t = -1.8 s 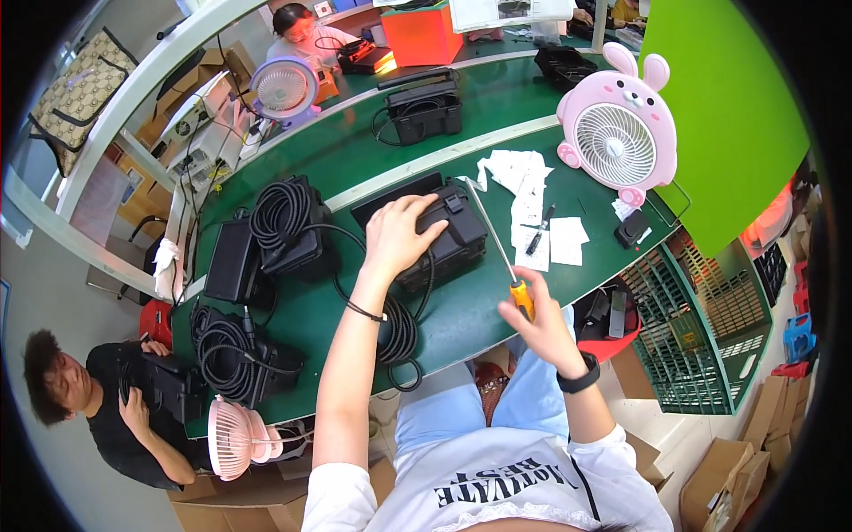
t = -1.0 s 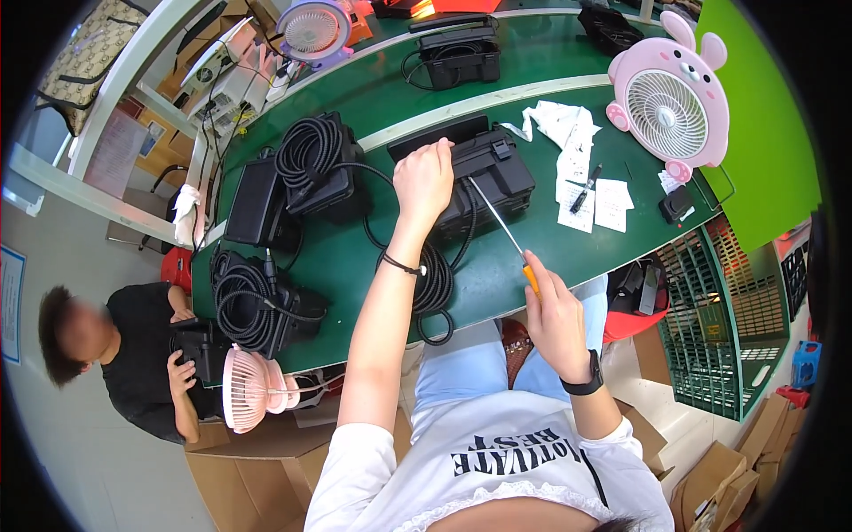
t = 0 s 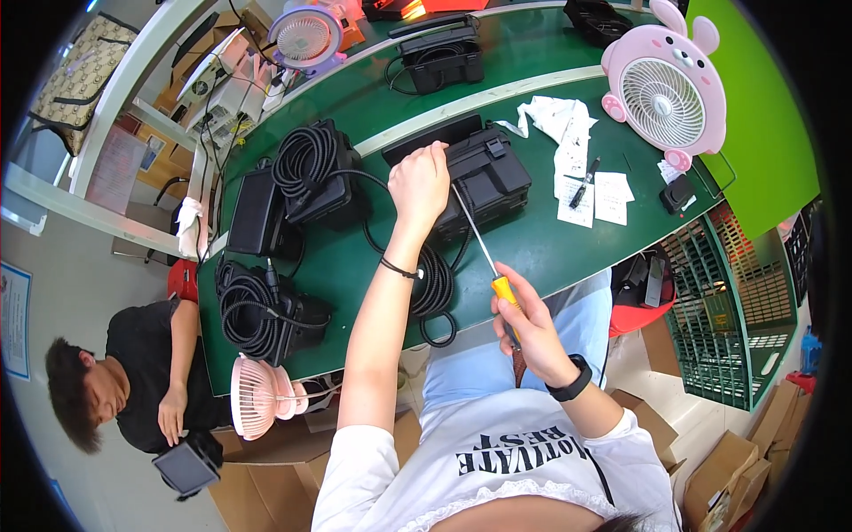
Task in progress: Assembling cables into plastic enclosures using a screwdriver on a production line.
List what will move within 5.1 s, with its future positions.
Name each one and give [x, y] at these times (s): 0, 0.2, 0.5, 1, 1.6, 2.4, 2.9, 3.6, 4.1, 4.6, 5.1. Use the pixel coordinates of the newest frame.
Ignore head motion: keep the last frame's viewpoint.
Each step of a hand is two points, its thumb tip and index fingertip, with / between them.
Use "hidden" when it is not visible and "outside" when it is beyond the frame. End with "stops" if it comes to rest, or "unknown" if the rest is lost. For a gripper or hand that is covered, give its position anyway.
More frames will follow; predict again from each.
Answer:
yellow-handled screwdriver: [502, 285] [496, 286] [495, 284] [494, 285] [503, 282] [608, 231] [613, 230] [618, 230] [623, 216] [592, 184] [545, 194]
black enclosure with solar panel: [469, 177] [467, 176] [466, 177] [463, 176] [465, 175] [496, 224] [525, 246] [525, 240] [528, 247] [506, 236] [377, 179]
coiled black cable: [423, 283] [423, 283] [423, 283] [423, 283] [423, 283] [423, 283] [423, 283] [400, 250] [541, 220] [522, 204] [450, 158]
left hand: [438, 144]/[441, 152] [437, 143]/[442, 151] [436, 143]/[440, 151] [431, 146]/[438, 149] [434, 148]/[441, 153] [505, 275]/[503, 239] [456, 300]/[437, 282] [480, 315]/[419, 264] [444, 280]/[435, 225] [490, 279]/[426, 233] [415, 211]/[344, 216]
right hand: [500, 301]/[497, 265] [494, 303]/[494, 265] [499, 298]/[490, 265] [513, 292]/[488, 271] [521, 284]/[493, 267] [601, 229]/[594, 212] [595, 240]/[602, 221] [603, 231]/[604, 219] [599, 215]/[610, 203] [571, 186]/[582, 171] [532, 195]/[538, 187]

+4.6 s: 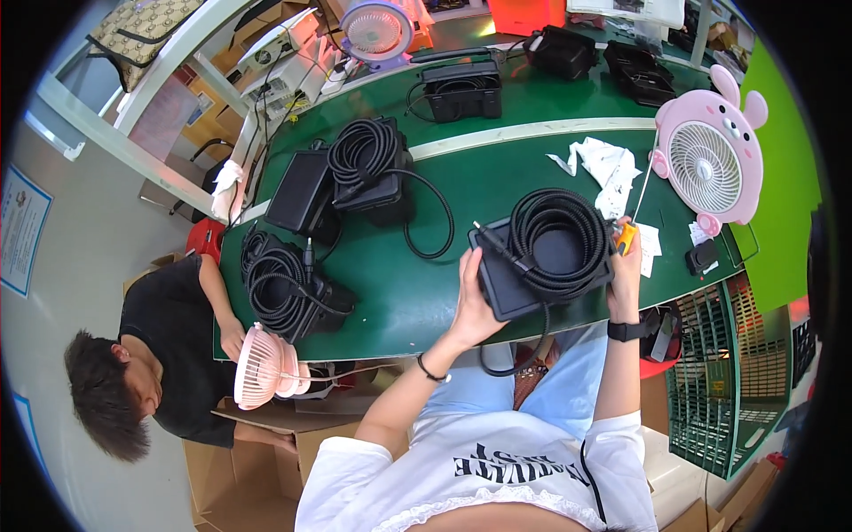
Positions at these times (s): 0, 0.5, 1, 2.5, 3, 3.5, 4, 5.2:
yellow-handled screwdriver: [627, 234] [582, 234] [578, 237] [598, 238] [580, 289] [571, 301] [580, 303] [583, 306]
black enclosure with solar panel: [539, 266] [429, 185] [397, 171] stops
coiled black cable: [559, 239] [502, 180] [481, 193] stops
black enclosure with solar panel: [461, 88] [461, 88] [461, 88] [525, 87] [487, 270] [485, 285] [500, 275] [502, 261]
left hand: [514, 304]/[467, 247] [458, 224]/[390, 213] [426, 240]/[380, 216] [538, 126]/[517, 95] [498, 329]/[505, 307] [465, 320]/[457, 301] [442, 242]/[451, 208] [474, 298]/[482, 276]
right hand: [608, 232]/[620, 220] [570, 233]/[577, 226] [567, 235]/[574, 228] [584, 233]/[592, 225] [557, 297]/[572, 280] [545, 310]/[561, 290] [551, 310]/[570, 291] [556, 308]/[572, 292]

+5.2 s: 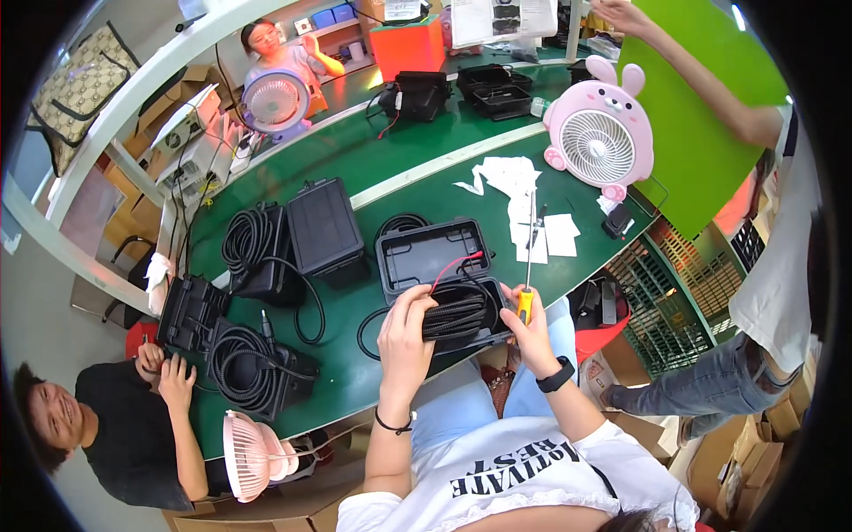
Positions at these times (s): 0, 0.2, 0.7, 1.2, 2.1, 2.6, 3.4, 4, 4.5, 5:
coiled black cable with red lead: [453, 314] [454, 316] [455, 320] [451, 321] [451, 321] [451, 321] [451, 321] [451, 321] [452, 322] [345, 340]
left hand: [428, 326]/[430, 303] [432, 322]/[432, 304] [455, 339]/[442, 301] [434, 337]/[419, 319] outside outside [371, 491]/[338, 501] [446, 367]/[423, 327] [450, 343]/[432, 311] [313, 377]/[297, 355]

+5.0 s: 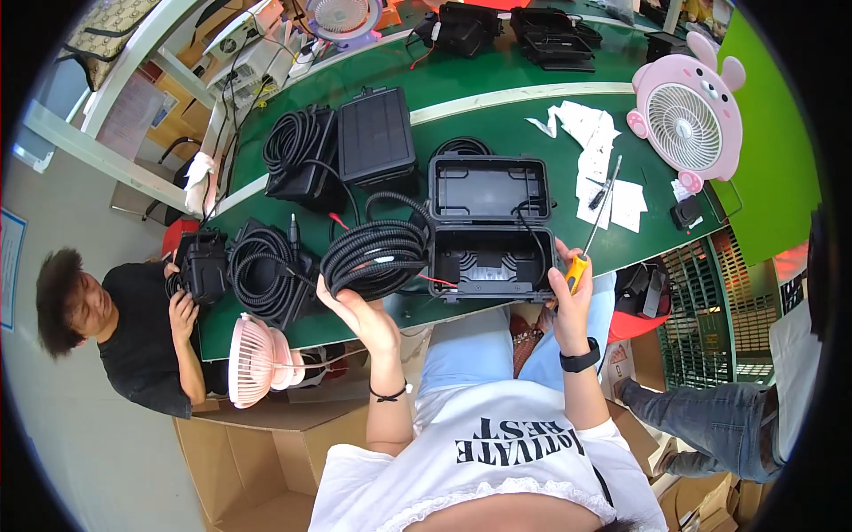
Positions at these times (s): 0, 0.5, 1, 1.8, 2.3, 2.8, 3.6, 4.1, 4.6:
yellow-handled screwdriver: [578, 266] [579, 273] [628, 275] [625, 276] [623, 281] [605, 285] [618, 272] [622, 273] [626, 274]
black enclosure with solar panel: [490, 226] [490, 232] [534, 238] [531, 243] [532, 245] [516, 249] [529, 242] stops
coiled black cable with red lead: [375, 259] [350, 231] [402, 228] stops
open black enclosure with cable inside: [463, 29] [463, 29] [463, 29] [463, 29] [463, 29] [431, 54] [552, 112] [539, 117] [539, 117]
left hand: [333, 293]/[322, 266] [332, 269]/[324, 253] [410, 276]/[367, 247] [522, 320]/[542, 293] [508, 117]/[502, 104] [423, 83]/[420, 54] [514, 135]/[518, 112] [485, 344]/[480, 326] [518, 312]/[513, 265]
right hand: [551, 268]/[567, 252] [550, 275]/[570, 260] [597, 274]/[619, 260] [596, 278]/[615, 264] [593, 284]/[613, 269] [576, 293]/[597, 276] [590, 275]/[607, 260] [595, 275]/[611, 260] [595, 275]/[615, 262]

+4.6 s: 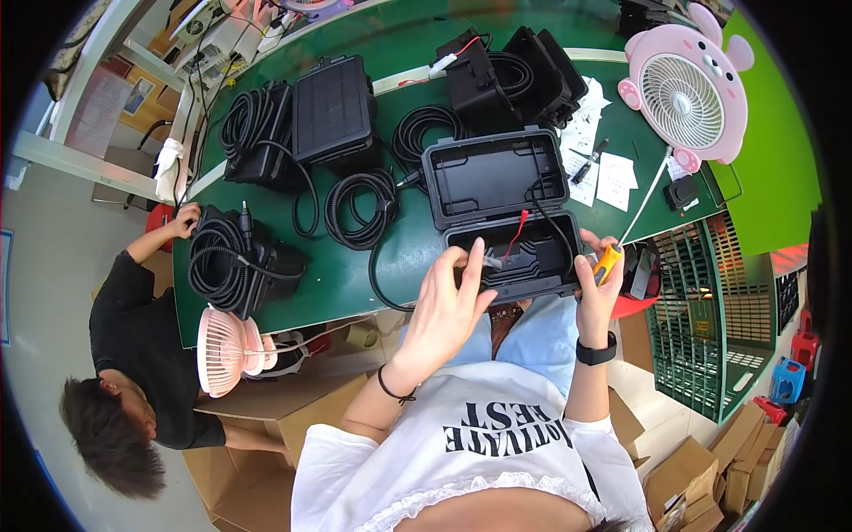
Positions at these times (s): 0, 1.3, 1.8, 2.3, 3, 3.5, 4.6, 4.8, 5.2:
yellow-handled screwdriver: [611, 257] [633, 208] [603, 174] [599, 164] [576, 208] [573, 216] [575, 230] [583, 234] [584, 244]
black enclosure with solar panel: [502, 218] [499, 233] [498, 254] [490, 192] [477, 213] [475, 217] [477, 208] [479, 212] [478, 217]
left hand: [490, 295]/[482, 245] [505, 308]/[539, 267] [493, 325]/[539, 296] [493, 263]/[524, 224] [457, 254]/[413, 232] [450, 260]/[425, 233] [451, 242]/[416, 211] [451, 249]/[420, 220] [450, 257]/[430, 243]
right hand: [577, 256]/[600, 243] [606, 204]/[612, 206] [566, 181]/[585, 181] [559, 169]/[579, 172] [543, 211]/[561, 216] [541, 213]/[556, 219] [540, 224]/[557, 223] [535, 237]/[564, 235] [532, 241]/[565, 237]

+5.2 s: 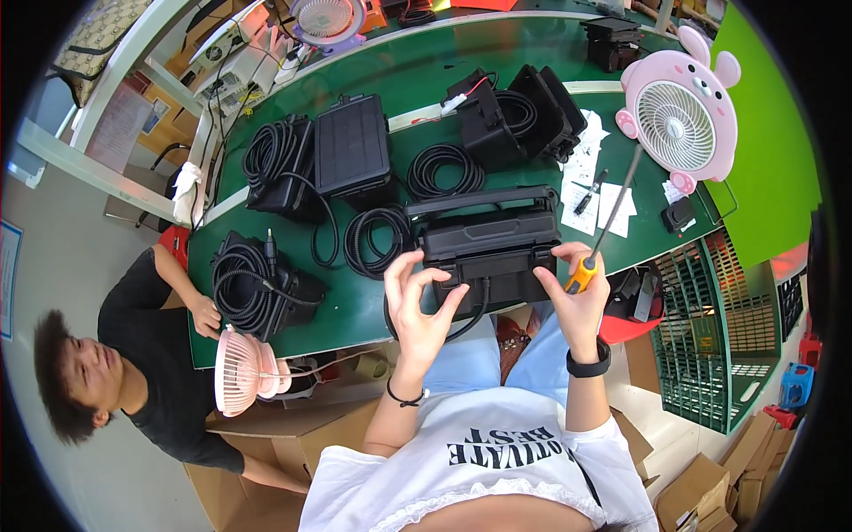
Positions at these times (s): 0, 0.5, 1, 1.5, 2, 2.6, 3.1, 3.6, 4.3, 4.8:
yellow-handled screwdriver: [586, 270] [571, 243] [555, 225] [575, 255] [562, 271] [593, 261] [596, 255] [597, 263] [596, 271] [573, 226]
black enclosure with solar panel: [487, 249] [482, 240] [479, 234] [485, 253] [485, 259] [497, 261] [502, 264] [500, 266] [497, 263] [491, 247]
left hand: [462, 286]/[444, 273] [449, 277]/[446, 274] [450, 272]/[437, 234] [455, 297]/[448, 268] [461, 314]/[461, 293] [472, 307]/[471, 299] [474, 309]/[475, 302] [470, 303]/[472, 295] [471, 302]/[462, 286] [458, 253]/[436, 215]
right hand: [537, 269]/[568, 264] [543, 244]/[561, 231] [532, 234]/[552, 224] [548, 260]/[558, 253] [564, 282]/[570, 263] [568, 275]/[579, 263] [572, 273]/[581, 260] [562, 270]/[582, 265] [561, 266]/[579, 266] [547, 234]/[564, 214]

